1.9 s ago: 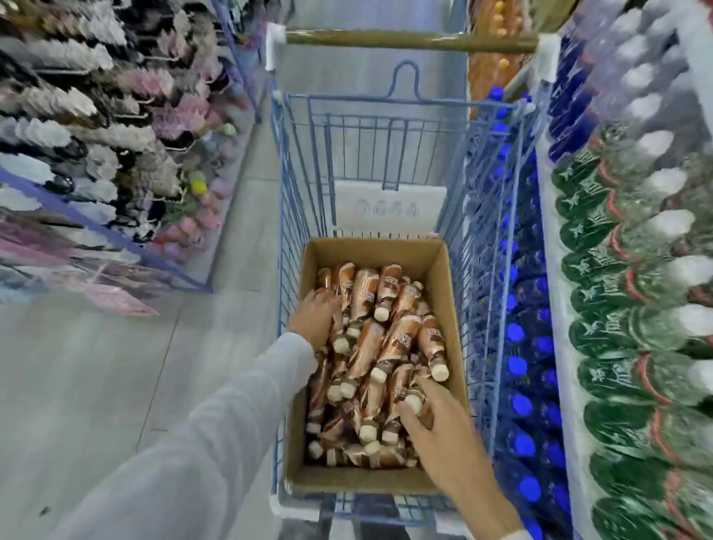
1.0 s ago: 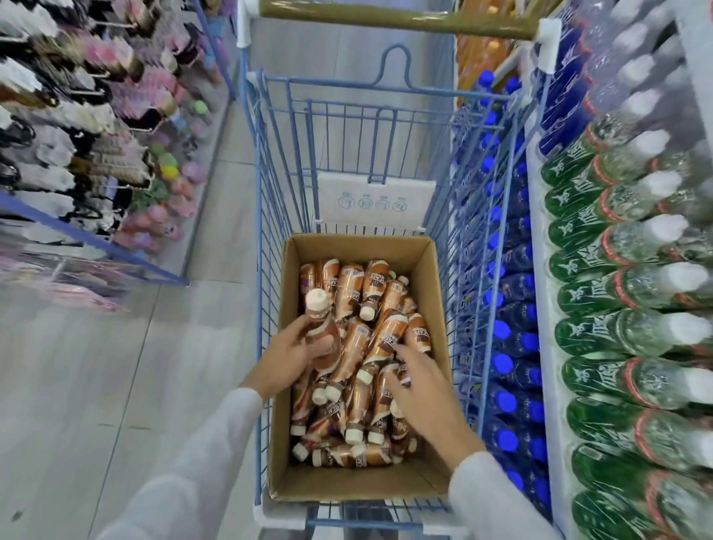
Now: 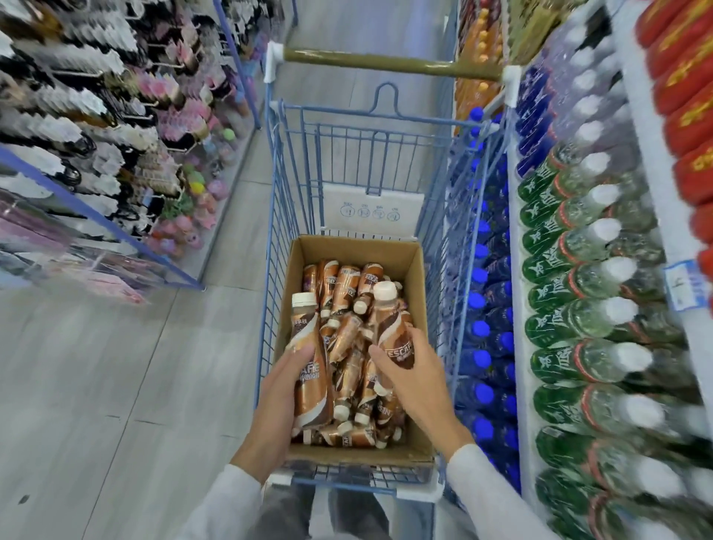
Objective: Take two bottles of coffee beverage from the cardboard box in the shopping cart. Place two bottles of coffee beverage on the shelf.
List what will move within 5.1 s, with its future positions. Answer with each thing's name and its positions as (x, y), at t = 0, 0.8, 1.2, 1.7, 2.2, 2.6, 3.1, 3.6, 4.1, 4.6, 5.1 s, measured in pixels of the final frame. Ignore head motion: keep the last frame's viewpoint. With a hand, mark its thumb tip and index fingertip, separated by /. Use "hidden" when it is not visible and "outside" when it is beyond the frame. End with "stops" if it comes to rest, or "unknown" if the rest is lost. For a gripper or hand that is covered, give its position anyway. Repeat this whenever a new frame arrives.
brown Nescafe coffee bottle: (310, 363) outside hidden hidden hidden hidden hidden hidden hidden hidden hidden
brown Nescafe coffee bottle: (391, 334) outside hidden hidden hidden hidden hidden hidden hidden hidden hidden
left hand: (321, 351)/(327, 346) outside unknown
right hand: (373, 351)/(394, 326) outside unknown

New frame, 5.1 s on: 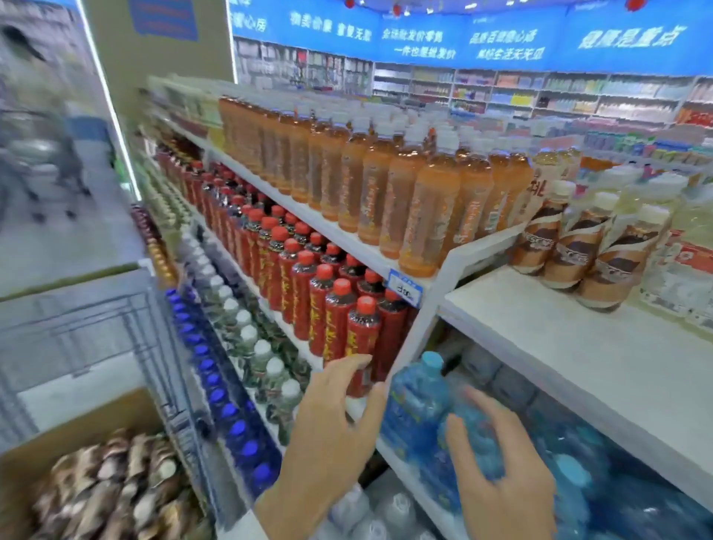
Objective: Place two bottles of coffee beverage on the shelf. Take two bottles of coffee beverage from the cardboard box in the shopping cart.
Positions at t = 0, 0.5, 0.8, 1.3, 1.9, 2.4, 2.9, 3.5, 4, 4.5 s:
brown Nescafe coffee bottle: hidden (91, 519) (91, 519) (91, 519) (93, 507) outside outside outside (105, 410) (347, 392)
brown Nescafe coffee bottle: hidden outside outside outside outside outside outside (13, 505) (154, 395) (398, 416)
left hand: (385, 385)/(375, 353) outside/(95, 531) outside (53, 484)/(81, 495) (90, 480)/(80, 505) (4, 516)/(0, 532) outside outside (83, 397)/(105, 391) (343, 401)/(361, 393)
right hand: (449, 423)/(457, 396) (195, 524)/(199, 494) outside/(121, 512) (103, 510)/(109, 492) (120, 498)/(118, 479) (76, 466)/(83, 459) outside outside (119, 382)/(143, 383) (389, 404)/(391, 404)

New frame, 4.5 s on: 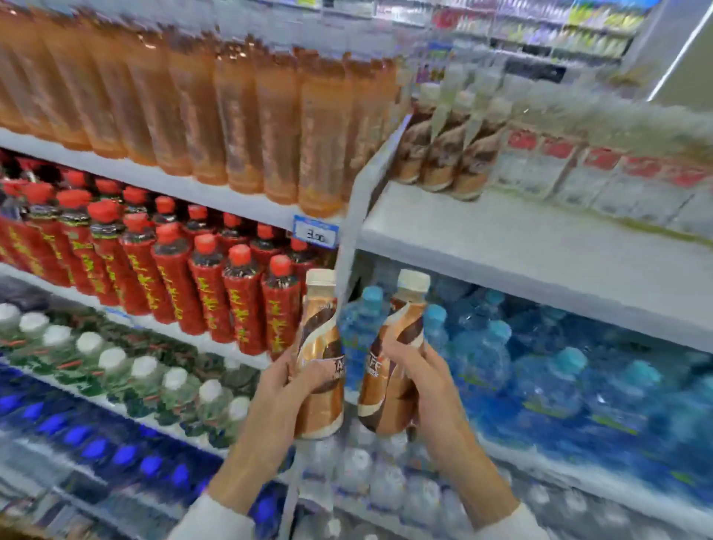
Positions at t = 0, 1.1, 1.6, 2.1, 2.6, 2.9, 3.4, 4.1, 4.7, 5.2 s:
brown Nescafe coffee bottle: (320, 356) (522, 197) (523, 195) (527, 195) (534, 168) (529, 159) (526, 153) (534, 158) (534, 158) hidden
brown Nescafe coffee bottle: (393, 354) (597, 211) (580, 212) (580, 209) (574, 180) (567, 169) (561, 166) (572, 166) (572, 166) hidden
left hand: (342, 369)/(344, 351) (545, 226)/(519, 199) (524, 242)/(503, 203) (527, 242)/(506, 203) (531, 206)/(510, 186) (524, 195)/(502, 181) (519, 191)/(499, 177) (523, 196)/(495, 183) (401, 347)/(380, 324) outside
right hand: (394, 349)/(385, 347) (564, 222)/(569, 218) (547, 257)/(566, 224) (537, 255)/(573, 221) (536, 221)/(566, 200) (532, 210)/(560, 192) (529, 205)/(555, 188) (542, 210)/(568, 193) (464, 348)/(462, 315) (206, 539)/(202, 500)

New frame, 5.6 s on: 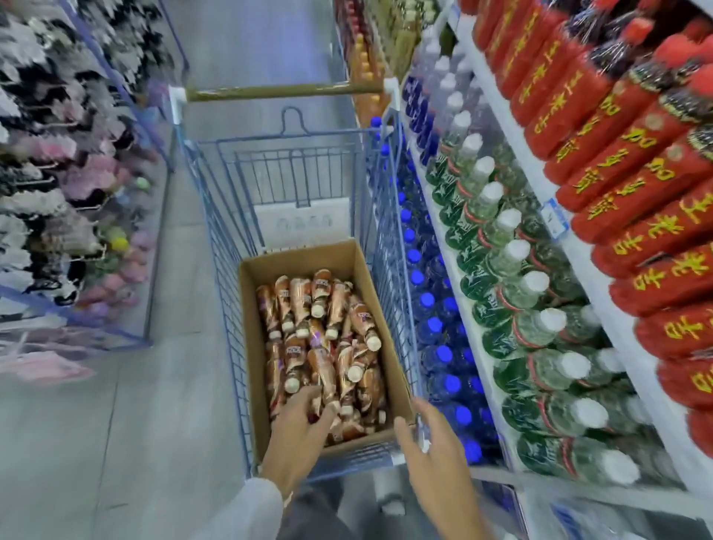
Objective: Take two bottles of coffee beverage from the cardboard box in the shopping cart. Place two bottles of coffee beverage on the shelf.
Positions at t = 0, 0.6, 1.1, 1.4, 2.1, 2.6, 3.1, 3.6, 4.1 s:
brown Nescafe coffee bottle: (321, 292) (321, 292) (321, 292) (324, 290) (278, 364) (258, 411) (280, 352) (496, 387) outside
brown Nescafe coffee bottle: (301, 303) (301, 303) (301, 303) (301, 303) (301, 303) (302, 312) (345, 294) (566, 404) outside
left hand: (331, 404)/(322, 386) (305, 354)/(299, 353) (308, 304)/(329, 282) (316, 301)/(332, 284) (271, 326)/(286, 333) (233, 366)/(258, 384) (286, 314)/(289, 321) (571, 380)/(556, 367) unknown
right hand: (395, 418)/(407, 395) (372, 399)/(377, 380) (364, 388)/(370, 366) (367, 399)/(372, 377) (320, 323)/(319, 307) (310, 302)/(286, 289) (328, 301)/(345, 289) (588, 413)/(604, 399) unknown

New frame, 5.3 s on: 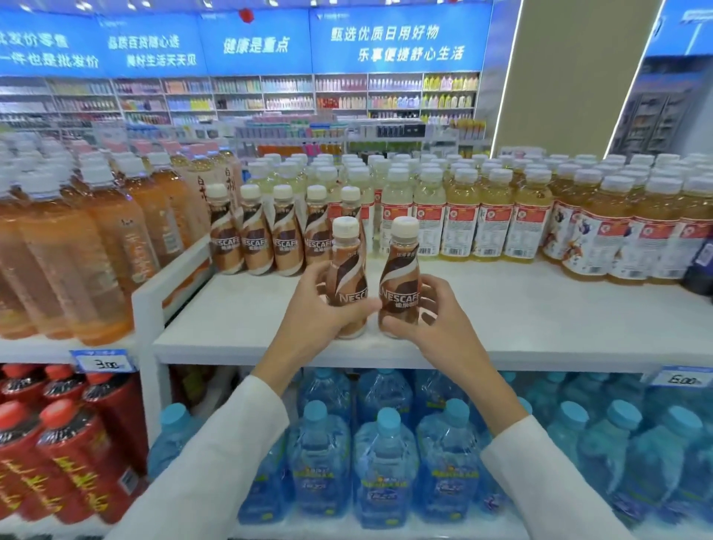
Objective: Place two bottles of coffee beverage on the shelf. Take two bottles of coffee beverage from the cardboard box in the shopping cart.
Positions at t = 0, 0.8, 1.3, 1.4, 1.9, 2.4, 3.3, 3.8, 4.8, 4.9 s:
brown Nescafe coffee bottle: (346, 278) (352, 277) (232, 253) (220, 247) (213, 241) stops
brown Nescafe coffee bottle: (400, 279) (393, 278) (264, 255) (253, 250) (246, 243) stops
left hand: (380, 303)/(348, 269) (373, 317)/(341, 279) (246, 284)/(224, 270) (232, 279)/(212, 265) (222, 271)/(194, 264) (220, 270)/(195, 266) (219, 305)/(195, 294) outside outside outside
right hand: (382, 321)/(408, 281) (381, 324)/(402, 285) (253, 290)/(273, 264) (242, 283)/(263, 259) (236, 277)/(257, 252) (237, 274)/(259, 250) (261, 311)/(276, 283) outside/(224, 486) outside outside

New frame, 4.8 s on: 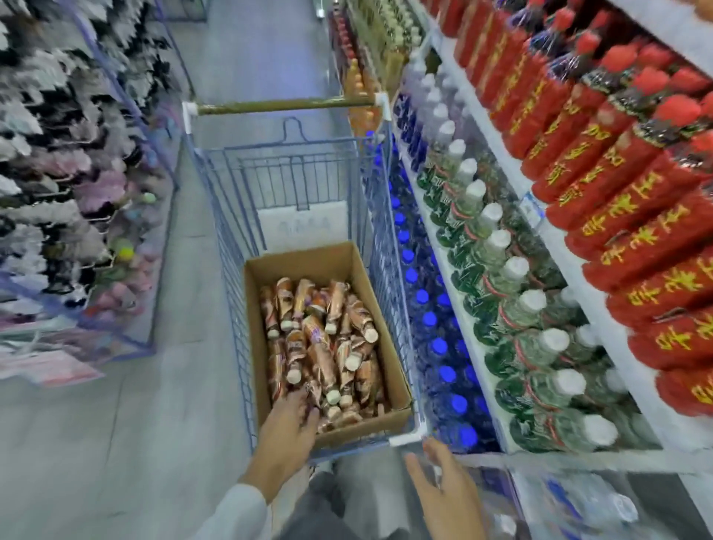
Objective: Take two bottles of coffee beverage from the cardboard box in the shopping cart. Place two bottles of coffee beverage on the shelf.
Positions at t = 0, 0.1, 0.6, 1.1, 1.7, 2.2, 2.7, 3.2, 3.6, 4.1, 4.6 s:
brown Nescafe coffee bottle: (323, 369) (323, 369) (320, 357) (311, 353) (251, 389) (247, 399) (325, 327) (685, 468) outside hidden hidden
brown Nescafe coffee bottle: (295, 354) (295, 354) (295, 354) (295, 354) (297, 358) (292, 351) (394, 327) outside outside hidden hidden
left hand: (317, 408)/(307, 389) (309, 393)/(307, 372) (320, 387)/(339, 374) (323, 360)/(320, 343) (240, 365)/(259, 371) (236, 375)/(256, 378) (337, 288)/(345, 294) outside unknown
right hand: (403, 461)/(414, 441) (394, 450)/(404, 430) (392, 441)/(397, 426) (375, 384)/(378, 372) (308, 355)/(289, 340) (287, 359)/(283, 334) (383, 314)/(390, 305) outside unknown

